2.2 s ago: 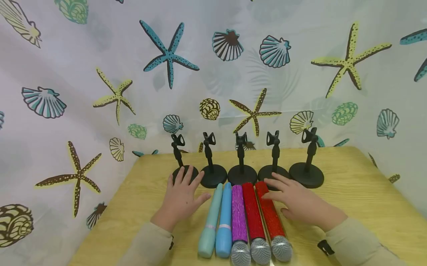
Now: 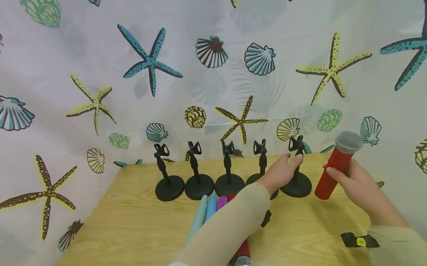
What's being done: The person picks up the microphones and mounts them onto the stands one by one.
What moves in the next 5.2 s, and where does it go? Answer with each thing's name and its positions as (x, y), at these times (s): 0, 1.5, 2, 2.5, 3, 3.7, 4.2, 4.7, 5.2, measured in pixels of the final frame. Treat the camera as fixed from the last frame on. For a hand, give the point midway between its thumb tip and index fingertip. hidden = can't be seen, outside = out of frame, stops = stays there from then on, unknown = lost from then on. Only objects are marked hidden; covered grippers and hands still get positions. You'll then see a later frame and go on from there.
red glitter microphone: (337, 166) (334, 162) (318, 165) (319, 160) (317, 161) (317, 162) (317, 162) (313, 160) (307, 154)
black microphone stand: (297, 169) (300, 199) (301, 204) (301, 205) (301, 205) (303, 207) (303, 206) (300, 204) (297, 200)
left hand: (292, 153) (303, 186) (305, 188) (304, 191) (306, 190) (307, 191) (302, 198) (303, 191) (303, 183)
right hand: (324, 160) (319, 157) (307, 158) (304, 158) (301, 159) (301, 159) (309, 173) (297, 214) (294, 211)

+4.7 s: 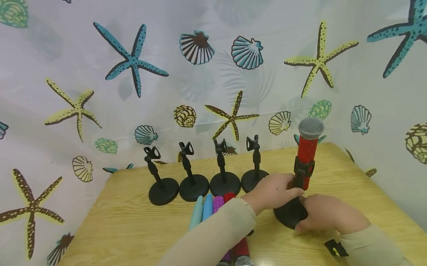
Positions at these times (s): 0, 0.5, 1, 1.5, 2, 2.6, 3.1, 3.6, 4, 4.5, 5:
red glitter microphone: (306, 153) (300, 148) (300, 149) (300, 149) (300, 149) (299, 148) (298, 147) (300, 132) (300, 122) stops
black microphone stand: (296, 198) (292, 194) (293, 195) (292, 194) (292, 193) (294, 192) (293, 191) (293, 187) (295, 182) stops
left hand: (298, 186) (297, 178) (297, 179) (296, 178) (295, 178) (294, 173) (294, 172) (296, 159) (297, 153) stops
right hand: (293, 208) (290, 205) (291, 206) (291, 207) (291, 207) (289, 189) (291, 176) (290, 178) (290, 180) (290, 178) (289, 176)

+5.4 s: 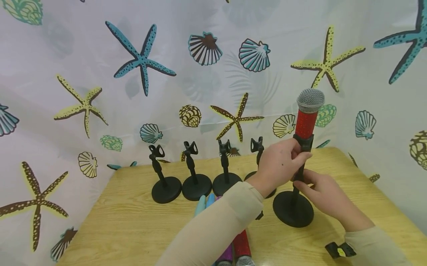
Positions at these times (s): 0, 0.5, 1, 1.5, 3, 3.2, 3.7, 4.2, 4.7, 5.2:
red glitter microphone: (306, 126) (307, 126) (305, 128) (305, 127) (303, 110) stops
red glitter microphone: (241, 241) (241, 241) (241, 241) (241, 241) (241, 241) (241, 241) (241, 241) (241, 241) (235, 227) (237, 229)
black microphone stand: (297, 185) (296, 184) (298, 183) (298, 181) (300, 157) (300, 156) (298, 157) (290, 156) stops
left hand: (301, 154) (301, 155) (288, 195) (285, 231) (295, 203) (294, 202) (286, 181) (234, 179) (217, 181) (218, 184)
right hand: (291, 178) (291, 178) (295, 201) (295, 219) (297, 190) (297, 190) (294, 190) (252, 201) (236, 215) (234, 220)

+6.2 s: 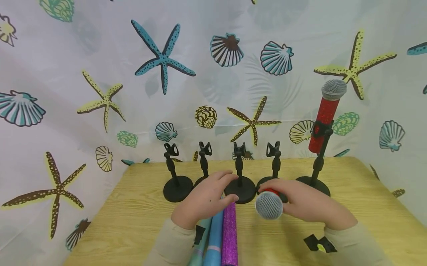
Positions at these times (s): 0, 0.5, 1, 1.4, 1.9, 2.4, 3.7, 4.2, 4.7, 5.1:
red glitter microphone: (270, 201) (302, 157) (310, 155) (309, 156) (299, 160) (285, 153) (268, 161) (267, 162) stops
black microphone stand: (276, 171) (276, 171) (276, 171) (277, 174) (272, 190) (267, 203) (264, 210) stops
left hand: (239, 184) (253, 183) (274, 165) (278, 161) (272, 182) (266, 195) (265, 201) stops
right hand: (265, 196) (294, 162) (302, 157) (301, 157) (293, 161) (277, 154) (256, 165) (255, 165) (255, 169) (255, 169)

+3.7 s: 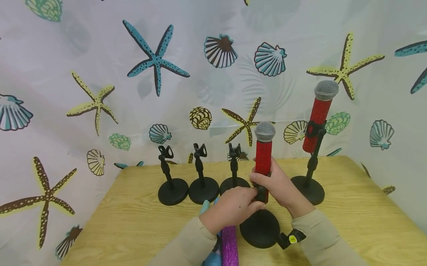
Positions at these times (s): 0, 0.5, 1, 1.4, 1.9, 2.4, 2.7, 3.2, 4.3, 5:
right hand: (251, 165) (250, 166) (251, 170) (251, 170) (258, 170) (264, 215) (262, 224) (260, 222) stops

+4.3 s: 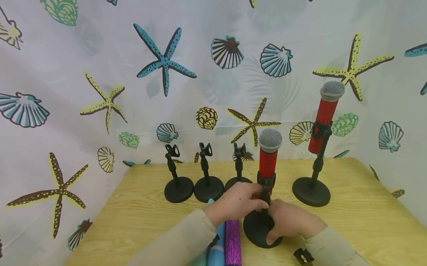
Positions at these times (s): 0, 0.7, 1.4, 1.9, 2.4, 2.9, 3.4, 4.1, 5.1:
red glitter microphone: (268, 165) (269, 165) (268, 164) (265, 163) (266, 137) stops
black microphone stand: (264, 209) (265, 209) (265, 208) (264, 208) (264, 199) stops
left hand: (266, 199) (266, 199) (267, 194) (264, 192) (266, 172) (266, 171) (266, 171) (267, 171) (256, 209)
right hand: (264, 221) (264, 220) (261, 209) (262, 200) (264, 201) (259, 195) (260, 197) (261, 196) (270, 222)

